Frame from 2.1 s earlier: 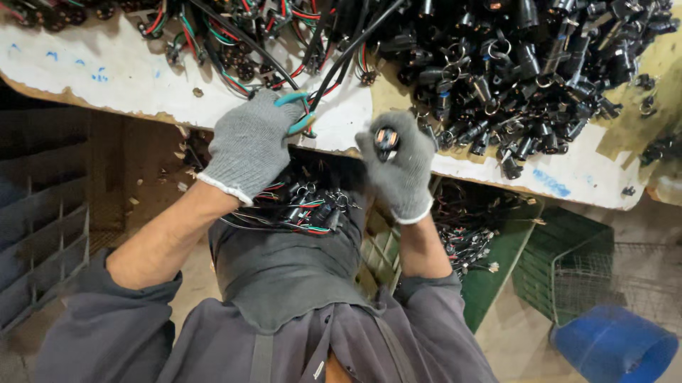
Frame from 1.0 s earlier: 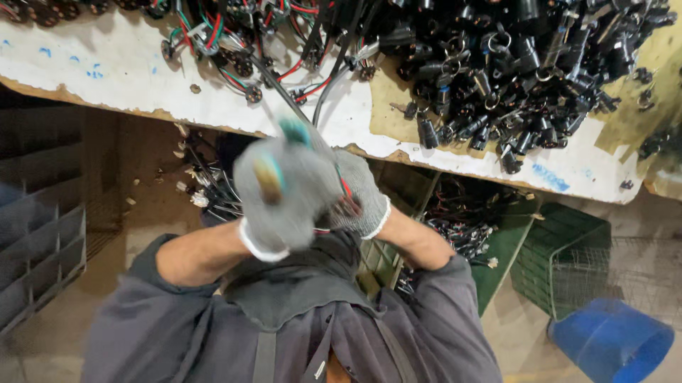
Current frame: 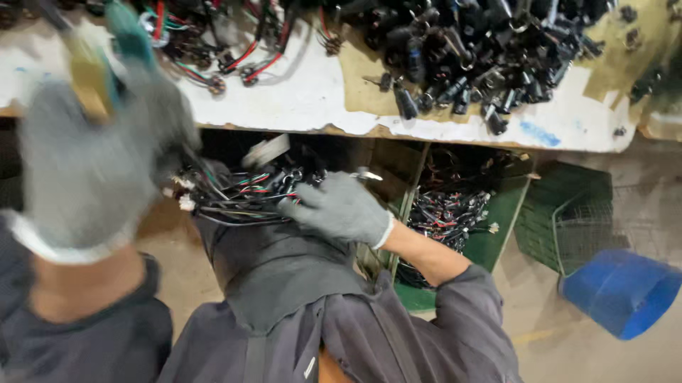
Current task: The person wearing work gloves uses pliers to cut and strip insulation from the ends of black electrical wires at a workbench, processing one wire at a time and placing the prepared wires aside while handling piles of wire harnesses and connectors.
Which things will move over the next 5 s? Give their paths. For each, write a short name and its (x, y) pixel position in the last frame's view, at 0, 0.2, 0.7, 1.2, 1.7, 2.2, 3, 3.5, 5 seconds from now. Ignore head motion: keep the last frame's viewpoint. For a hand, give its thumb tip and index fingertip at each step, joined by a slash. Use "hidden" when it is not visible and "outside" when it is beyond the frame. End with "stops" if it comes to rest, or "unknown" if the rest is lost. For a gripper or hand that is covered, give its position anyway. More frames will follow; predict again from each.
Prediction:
teal and yellow handled pliers: (112, 69) (178, 86) (256, 106) (249, 100) (277, 105) (264, 113) (300, 324) (272, 101) (281, 142)
black ignition key switch: hidden hidden (380, 88) (396, 128) (364, 159) (344, 164) hidden hidden hidden
black cable with colored wire ends: hidden hidden (281, 39) (273, 38) (293, 33) (290, 76) (262, 152) hidden hidden
black ignition key switch: hidden hidden hidden hidden hidden hidden hidden (407, 68) (335, 178)
black cable with colored wire ends: hidden hidden hidden hidden hidden hidden hidden (305, 42) (316, 77)
left hand: (161, 61)/(176, 103) outside (266, 114)/(260, 98) (241, 110)/(247, 95) (251, 117)/(255, 109) (308, 160)/(294, 148) (316, 272)/(332, 248) (277, 110)/(277, 97) (313, 169)/(320, 140)
right hand: (307, 217)/(289, 206) (281, 219)/(264, 209) (380, 106)/(393, 91) (359, 125)/(386, 112) (339, 158)/(356, 149) (308, 186)/(339, 151) (303, 226)/(281, 189) (387, 85)/(412, 67) (320, 220)/(309, 146)

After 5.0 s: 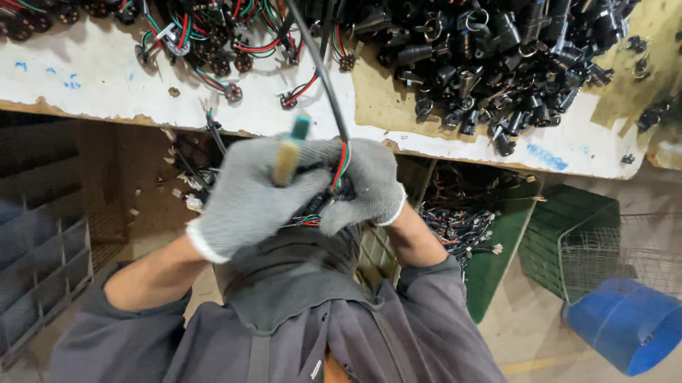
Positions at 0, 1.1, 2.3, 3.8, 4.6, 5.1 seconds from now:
teal and yellow handled pliers: (291, 151) (296, 313) (302, 77) (300, 135) (306, 122) (300, 92)
black cable with colored wire ends: (328, 90) (268, 146) hidden hidden hidden hidden
black ignition key switch: hidden hidden (401, 104) (334, 168) hidden hidden
black cable with colored wire ends: hidden hidden (334, 18) (340, 74) hidden hidden
black ignition key switch: hidden hidden hidden hidden (364, 144) (350, 122)
black cable with colored wire ends: hidden hidden hidden hidden (331, 54) (328, 9)
left hand: (319, 179)/(329, 151) (313, 298)/(335, 288) (303, 100)/(305, 87) (325, 170)/(310, 153) (302, 132)/(303, 124) (283, 105)/(285, 97)
right hand: (324, 229)/(317, 156) (294, 231)/(297, 204) (375, 74)/(406, 74) (309, 198)/(327, 151) (339, 133)/(360, 137) (320, 120)/(343, 112)

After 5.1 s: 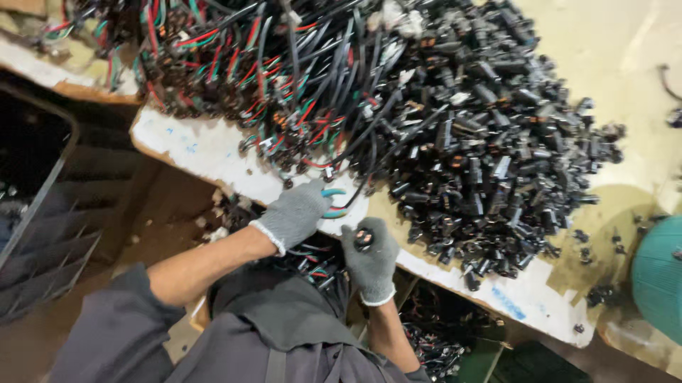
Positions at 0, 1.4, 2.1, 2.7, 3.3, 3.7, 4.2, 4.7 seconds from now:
teal and yellow handled pliers: (334, 203) (237, 203) (174, 200) (326, 206) (322, 196) (322, 194) (332, 214) (285, 249)
black ignition key switch: (364, 237) (342, 273) (341, 271) hidden hidden hidden hidden hidden
black cable with colored wire ends: (371, 160) (359, 213) (308, 223) (285, 262) hidden hidden hidden hidden
black ignition key switch: hidden hidden hidden hidden hidden (455, 220) (356, 256) hidden
black cable with colored wire ends: hidden hidden hidden hidden (350, 165) (351, 161) (369, 190) (335, 185)
left hand: (319, 208)/(322, 203) (290, 251)/(300, 242) (234, 255)/(245, 253) (316, 215)/(309, 213) (314, 215)/(319, 202) (318, 206)/(319, 200) (350, 245)/(358, 227) (316, 281)/(313, 286)
right hand: (343, 229)/(362, 228) (309, 276)/(336, 264) (311, 262)/(329, 265) (296, 294)/(303, 267) (410, 197)/(416, 184) (470, 226)/(451, 204) (322, 277)/(341, 225) (311, 271)/(318, 247)

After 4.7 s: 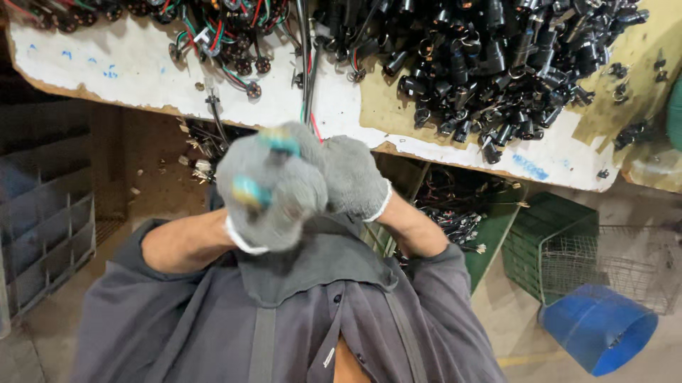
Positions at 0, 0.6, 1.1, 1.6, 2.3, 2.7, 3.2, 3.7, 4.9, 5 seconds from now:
teal and yellow handled pliers: (264, 170) (283, 138) (190, 90) (298, 85) (286, 102) (261, 95) (296, 131) (267, 299) (283, 97) (280, 96)
black ignition key switch: hidden hidden hidden hidden (415, 91) (346, 160) (344, 170) hidden hidden hidden
black cable with colored wire ends: hidden hidden (286, 58) (279, 24) (258, 34) (267, 33) (319, 82) (301, 128) hidden hidden
black ignition key switch: hidden hidden hidden hidden hidden hidden hidden hidden (417, 98) (429, 132)
left hand: (312, 197)/(310, 205) (309, 151)/(279, 158) (237, 132)/(238, 129) (317, 102)/(304, 99) (280, 120)/(288, 103) (290, 112)/(287, 88) (314, 157)/(319, 126) (332, 326)/(323, 290) (289, 119)/(290, 102) (294, 112)/(291, 97)
right hand: (309, 184)/(309, 157) (296, 152)/(310, 144) (289, 173)/(287, 164) (309, 204)/(309, 189) (402, 99)/(417, 78) (317, 154)/(339, 140) (315, 183)/(332, 154) (313, 217)/(324, 200) (393, 96)/(425, 81) (390, 109)/(416, 107)

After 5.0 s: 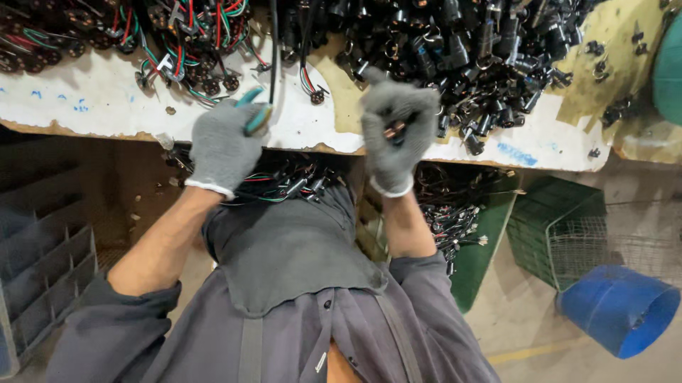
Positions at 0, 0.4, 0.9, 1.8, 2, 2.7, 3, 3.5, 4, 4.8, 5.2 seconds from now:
teal and yellow handled pliers: (253, 110) (275, 138) (296, 140) (262, 158) (277, 156) (309, 292) (333, 78) (268, 107) (272, 112) (263, 116) (237, 111)
black ignition key switch: (395, 130) (325, 164) (322, 170) (317, 179) (319, 186) hidden hidden hidden hidden hidden hidden
black cable with colored wire ends: (274, 59) (278, 79) (285, 94) (308, 107) (301, 107) (253, 151) (256, 191) hidden hidden hidden hidden
left hand: (269, 124)/(264, 109) (300, 164)/(305, 137) (321, 167)/(304, 144) (297, 177)/(296, 168) (308, 186)/(304, 186) (333, 273)/(325, 256) (348, 99)/(331, 87) (277, 118)/(271, 115) (266, 137)/(279, 113) (267, 130)/(272, 119) (264, 134)/(271, 115)
right hand: (353, 111)/(381, 106) (299, 181)/(320, 146) (307, 179)/(308, 164) (292, 209)/(312, 164) (299, 213)/(323, 173) (295, 209)/(295, 197) (304, 187)/(303, 173) (356, 77)/(355, 61) (384, 57)/(390, 45) (342, 94)/(347, 67) (338, 105)/(349, 84)

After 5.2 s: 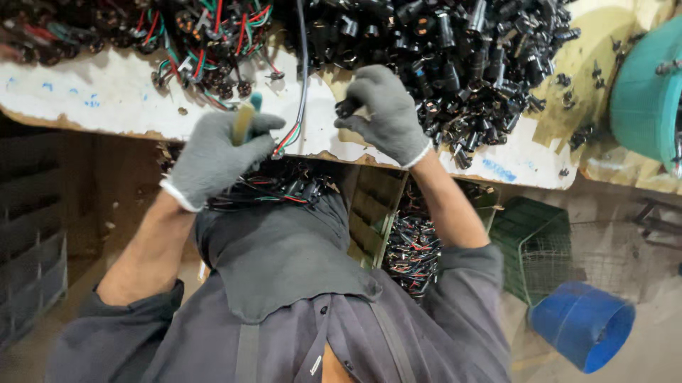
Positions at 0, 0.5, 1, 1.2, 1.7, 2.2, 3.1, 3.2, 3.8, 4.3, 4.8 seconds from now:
teal and yellow handled pliers: (246, 118) (264, 126) (305, 148) (156, 125) (266, 23) (273, 73) (280, 120) (281, 133) (263, 100) (287, 135) (329, 273)
black ignition key switch: (347, 106) (333, 163) (333, 174) hidden hidden hidden hidden hidden hidden hidden hidden
black cable with colored wire ends: (305, 69) (333, 86) (335, 105) (330, 107) (248, 197) hidden hidden hidden hidden hidden hidden
black ignition key switch: hidden hidden hidden hidden hidden (336, 68) (358, 155) (351, 160) (334, 166) (326, 180) hidden
black cable with colored wire ends: hidden hidden hidden hidden hidden hidden (292, 66) (294, 76) (297, 64) (329, 101) (254, 165)
left hand: (271, 141)/(278, 124) (306, 156)/(312, 128) (321, 163)/(328, 140) (280, 156)/(279, 132) (320, 99)/(306, 75) unknown
right hand: (341, 118)/(353, 99) (304, 175)/(322, 147) (305, 192)/(321, 150) (293, 195)/(311, 171) (290, 186)/(280, 169) (323, 69)/(340, 51) (328, 149)/(346, 140) (332, 157)/(344, 151) (309, 170)/(324, 154) (298, 205)/(304, 163) (285, 239)/(284, 213)

